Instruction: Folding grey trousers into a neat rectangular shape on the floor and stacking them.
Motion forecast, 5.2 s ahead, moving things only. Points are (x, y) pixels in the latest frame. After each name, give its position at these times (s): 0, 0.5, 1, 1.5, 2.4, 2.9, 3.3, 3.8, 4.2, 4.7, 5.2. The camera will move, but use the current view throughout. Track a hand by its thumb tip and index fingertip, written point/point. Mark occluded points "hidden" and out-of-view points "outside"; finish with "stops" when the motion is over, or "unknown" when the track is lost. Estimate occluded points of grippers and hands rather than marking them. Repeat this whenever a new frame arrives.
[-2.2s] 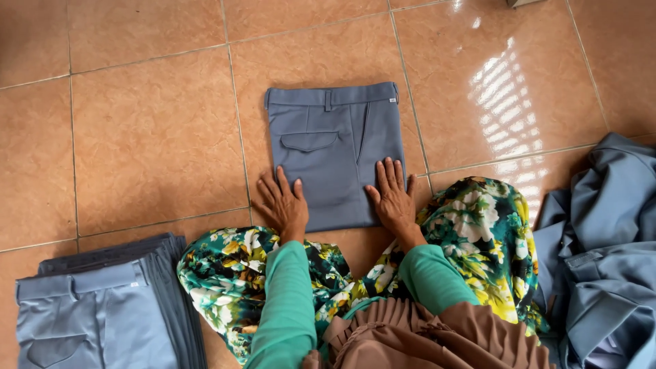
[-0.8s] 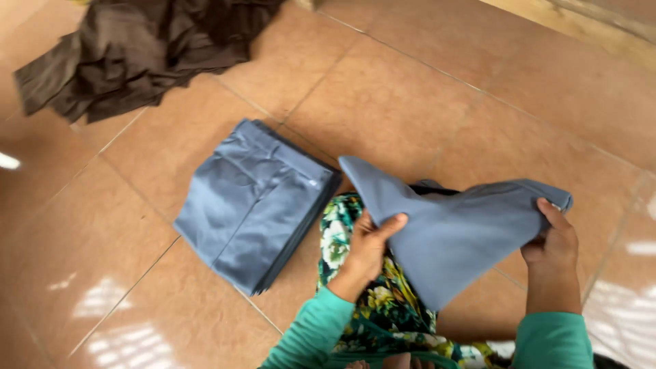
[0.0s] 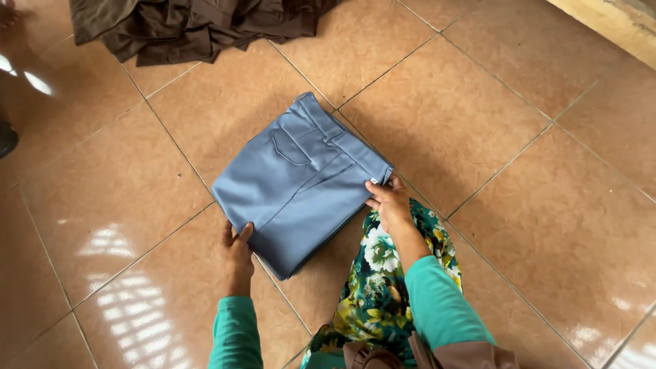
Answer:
grey trousers: (299, 184) (298, 182) (303, 168) stops
left hand: (250, 223)/(230, 216) (249, 219)/(220, 206) (356, 178)/(347, 158) (404, 178)/(399, 156) (545, 266)/(547, 242) outside outside outside outside outside outside
right hand: (363, 181)/(380, 170) (369, 186)/(395, 163) (365, 190)/(366, 163) (412, 185)/(422, 161) (551, 278)/(583, 268) outside outside outside outside outside outside

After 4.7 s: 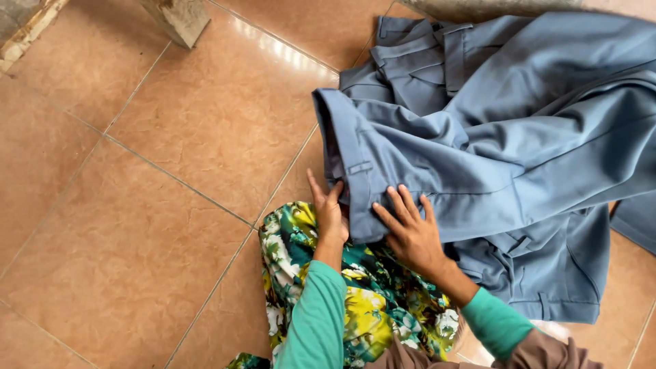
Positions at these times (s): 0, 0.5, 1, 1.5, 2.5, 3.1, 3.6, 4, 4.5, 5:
grey trousers: (482, 164) (494, 150) (446, 165) (418, 180) (249, 195) (233, 208) (193, 252) (178, 267) (157, 289) (125, 326)
left hand: (339, 182)/(308, 167) (350, 213)/(347, 165) (240, 190)/(245, 211) (235, 180)/(238, 181) (127, 338)/(131, 347) (154, 306)/(179, 312) outside (121, 357)/(173, 350) outside/(144, 365) (141, 346)/(183, 342)
right hand: (387, 231)/(373, 203) (429, 70)/(432, 59) (350, 74)/(356, 56) (275, 224)/(272, 191) (208, 286)/(177, 287) (211, 294)/(178, 289) (205, 297)/(179, 299) (198, 300)/(177, 302) (200, 291)/(195, 295) (198, 302)/(192, 305)

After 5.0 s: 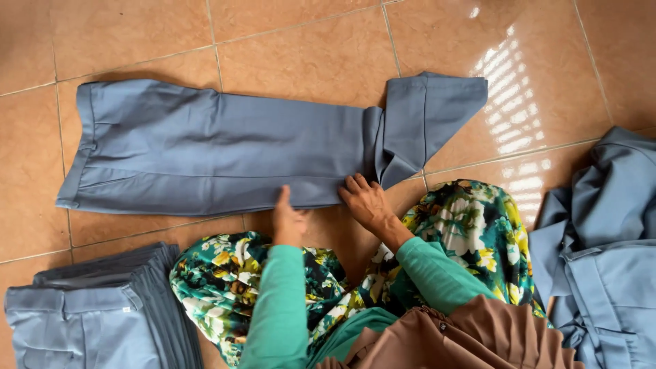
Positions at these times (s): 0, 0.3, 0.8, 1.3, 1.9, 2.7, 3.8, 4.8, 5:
grey trousers: (272, 149) (264, 149) (235, 173) (235, 171) (223, 180) (341, 152) (259, 160) (235, 163) (235, 163)
left hand: (284, 177)/(291, 199) (235, 171)/(251, 168) (179, 208)/(183, 221) (239, 198)/(227, 215) (245, 198)/(241, 184) (429, 168)/(420, 156) (264, 190)/(252, 180) (306, 158)/(292, 135) (284, 150)/(268, 131)
right hand: (349, 193)/(342, 190) (387, 176)/(385, 173) (373, 203)/(361, 198) (381, 188)/(402, 178) (368, 184)/(374, 170) (514, 151)/(504, 137) (376, 156)/(375, 141) (334, 157)/(343, 132) (352, 137)/(361, 111)

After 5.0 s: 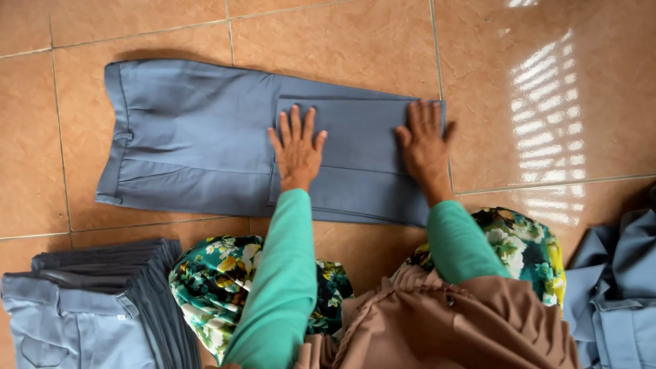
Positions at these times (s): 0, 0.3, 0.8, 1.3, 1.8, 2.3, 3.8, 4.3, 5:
grey trousers: (275, 141) (275, 141) (279, 136) (331, 171) (329, 177) (328, 174) (371, 153) stops
left hand: (323, 133)/(310, 110) (297, 153)/(284, 131) (312, 180)/(298, 157) (381, 202)/(374, 186) (345, 167)/(362, 161) (280, 178)/(273, 170) (336, 185)/(327, 164) (335, 184)/(327, 163) (329, 180)/(319, 162)
right hand: (397, 129)/(411, 103) (414, 123)/(432, 98) (417, 184)/(435, 165) (480, 178)/(485, 159) (345, 198)/(348, 183) (378, 187)/(383, 167) (394, 159)/(399, 136) (352, 155)/(353, 129) (413, 165)/(427, 143)

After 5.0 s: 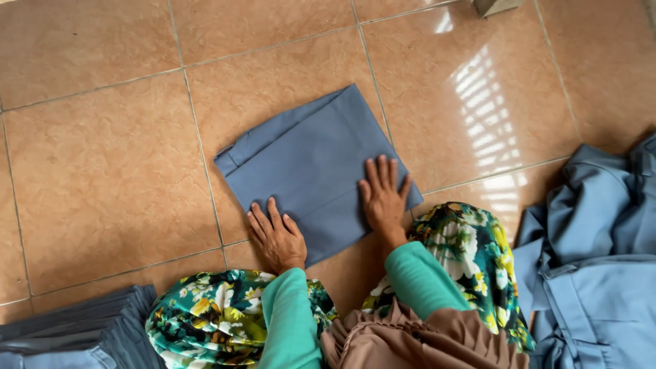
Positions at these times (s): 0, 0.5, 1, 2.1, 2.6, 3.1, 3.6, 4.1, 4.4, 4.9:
grey trousers: (316, 174) (316, 174) (320, 182) (285, 168) (299, 170) (309, 187) (309, 187) (308, 183) (299, 196) (273, 240)
left hand: (284, 214)/(270, 198) (277, 219)/(264, 204) (295, 226)/(271, 227) (312, 199)/(324, 199) (283, 230)/(284, 219) (313, 228)/(295, 210) (337, 226)/(326, 200) (303, 254)/(277, 250) (286, 247)/(270, 244) (240, 281)/(219, 263)
right hand: (360, 182)/(368, 160) (356, 217)/(368, 186) (351, 245)/(369, 189) (348, 203)/(356, 193) (358, 205)/(358, 191) (359, 198)/(367, 174) (357, 192)/(374, 169) (348, 214)/(381, 188) (337, 234)/(348, 209) (356, 162)/(360, 166)

